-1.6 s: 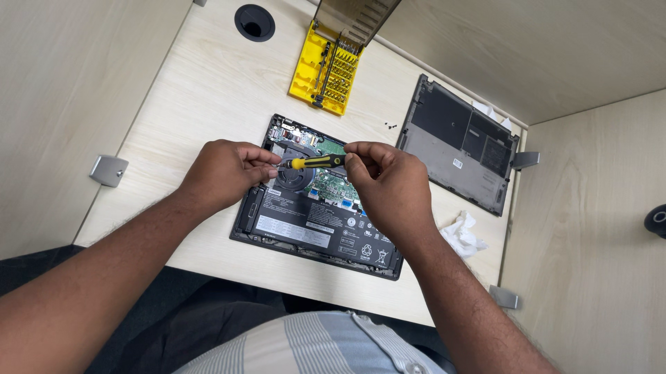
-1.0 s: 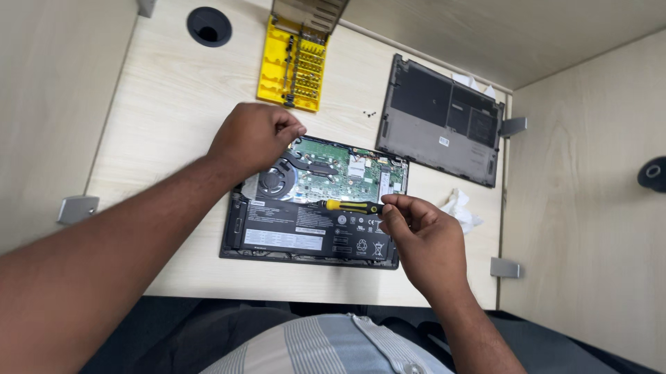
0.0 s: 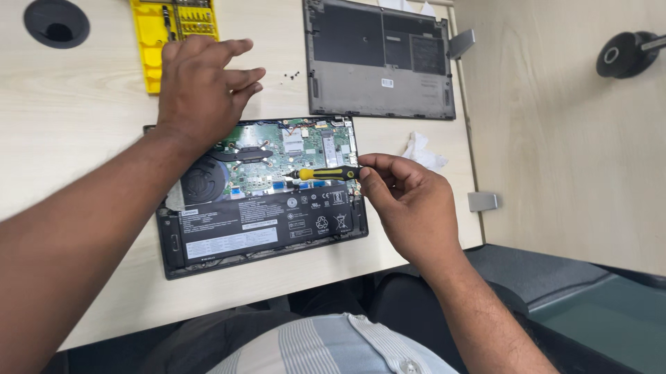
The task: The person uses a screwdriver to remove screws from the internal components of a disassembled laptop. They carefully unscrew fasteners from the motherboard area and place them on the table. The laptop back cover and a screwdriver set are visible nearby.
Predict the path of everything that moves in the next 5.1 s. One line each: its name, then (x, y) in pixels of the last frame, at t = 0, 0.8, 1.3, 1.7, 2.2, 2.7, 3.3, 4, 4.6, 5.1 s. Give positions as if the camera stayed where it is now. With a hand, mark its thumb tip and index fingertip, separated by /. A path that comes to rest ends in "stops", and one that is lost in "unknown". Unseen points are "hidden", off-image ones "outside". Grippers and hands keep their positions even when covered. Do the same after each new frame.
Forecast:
yellow and black screwdriver: (324, 173) (146, 135) (151, 131) (150, 131) (154, 130) (121, 139) hidden hidden (131, 144) (134, 142)
left hand: (252, 91)/(254, 83) (141, 161)/(132, 135) (144, 159)/(137, 140) (144, 160)/(138, 142) (142, 158)/(137, 140) (141, 158)/(132, 136) (134, 137)/(132, 126) (154, 140)/(121, 137) (139, 137)/(144, 125) (145, 143)/(136, 122)
right hand: (364, 172)/(359, 164) (160, 117)/(165, 103) (166, 113)/(170, 99) (167, 116)/(171, 102) (173, 114)/(179, 101) (113, 128)/(123, 106) (88, 132)/(97, 118) (109, 136)/(119, 130) (117, 135)/(125, 123) (110, 137)/(119, 124)

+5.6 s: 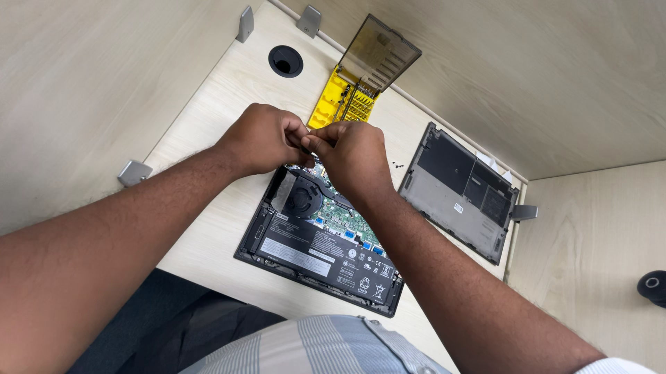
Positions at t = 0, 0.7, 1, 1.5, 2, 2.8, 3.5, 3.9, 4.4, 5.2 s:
yellow and black screwdriver: (302, 156) (298, 158) (300, 159) (296, 163) (304, 161) (302, 161) (301, 163) (300, 164) (308, 162) (353, 165)
left hand: (306, 162)/(304, 150) (305, 155)/(308, 147) (308, 161)/(307, 146) (306, 158)/(310, 148) (287, 188)/(279, 144) (280, 218)/(272, 162) (283, 221)/(270, 166) (283, 221)/(272, 167) (283, 222)/(271, 166) (279, 216)/(281, 168)
right hand: (305, 143)/(312, 144) (305, 144)/(314, 145) (306, 144)/(314, 146) (306, 146)/(309, 143) (311, 153)/(320, 153) (300, 162)/(324, 159) (288, 159)/(316, 161) (309, 169)/(316, 160) (316, 166)/(310, 158) (349, 167)/(356, 164)

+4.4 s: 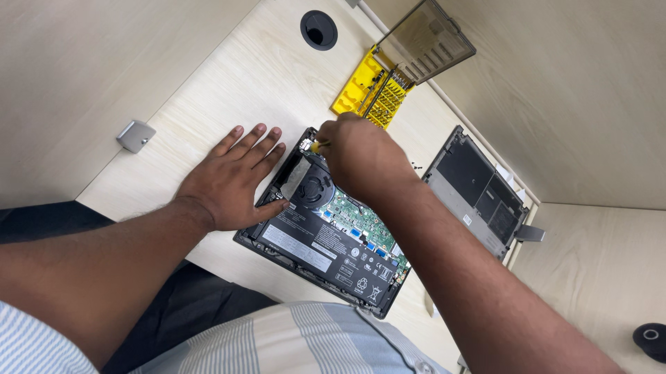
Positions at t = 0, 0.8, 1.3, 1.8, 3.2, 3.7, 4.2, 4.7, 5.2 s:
yellow and black screwdriver: (322, 145) (368, 156) (354, 138) (341, 135) (313, 132) stops
right hand: (330, 152)/(325, 141) (364, 159)/(371, 156) (351, 141)/(360, 133) (337, 140)/(346, 129) (314, 134)/(342, 126) (304, 141)/(331, 120) (309, 133)/(307, 90) (319, 141)/(303, 81) (323, 134)/(308, 71)

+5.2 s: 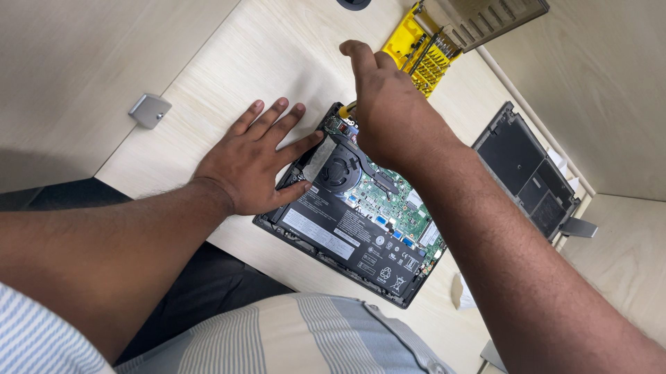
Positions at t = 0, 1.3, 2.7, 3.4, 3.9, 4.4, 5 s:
yellow and black screwdriver: (351, 108) (347, 110) (341, 112) (359, 97) (347, 105) (354, 101) (356, 99)
right hand: (361, 113)/(347, 40) (351, 110)/(367, 47) (353, 117)/(348, 26) (344, 100)/(369, 82) (346, 93)/(365, 87) (331, 98)/(358, 77) (334, 97)/(356, 67)

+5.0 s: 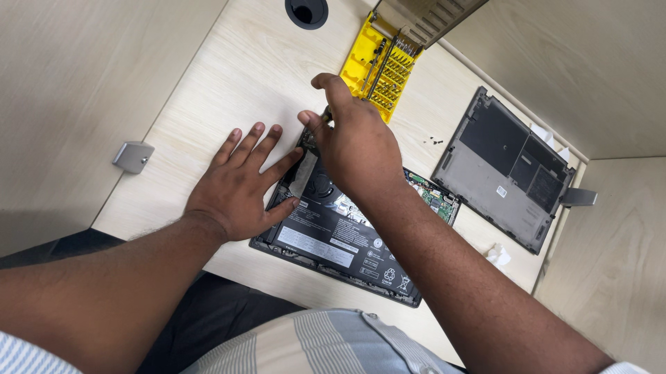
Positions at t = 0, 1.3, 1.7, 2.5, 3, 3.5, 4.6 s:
yellow and black screwdriver: (327, 116) (323, 118) (317, 124) stops
right hand: (305, 118)/(321, 86) (302, 116)/(331, 89) (319, 111)/(326, 94) (309, 110)/(332, 100) (320, 114)/(326, 95) (323, 111)/(331, 95) (317, 105)/(332, 109)

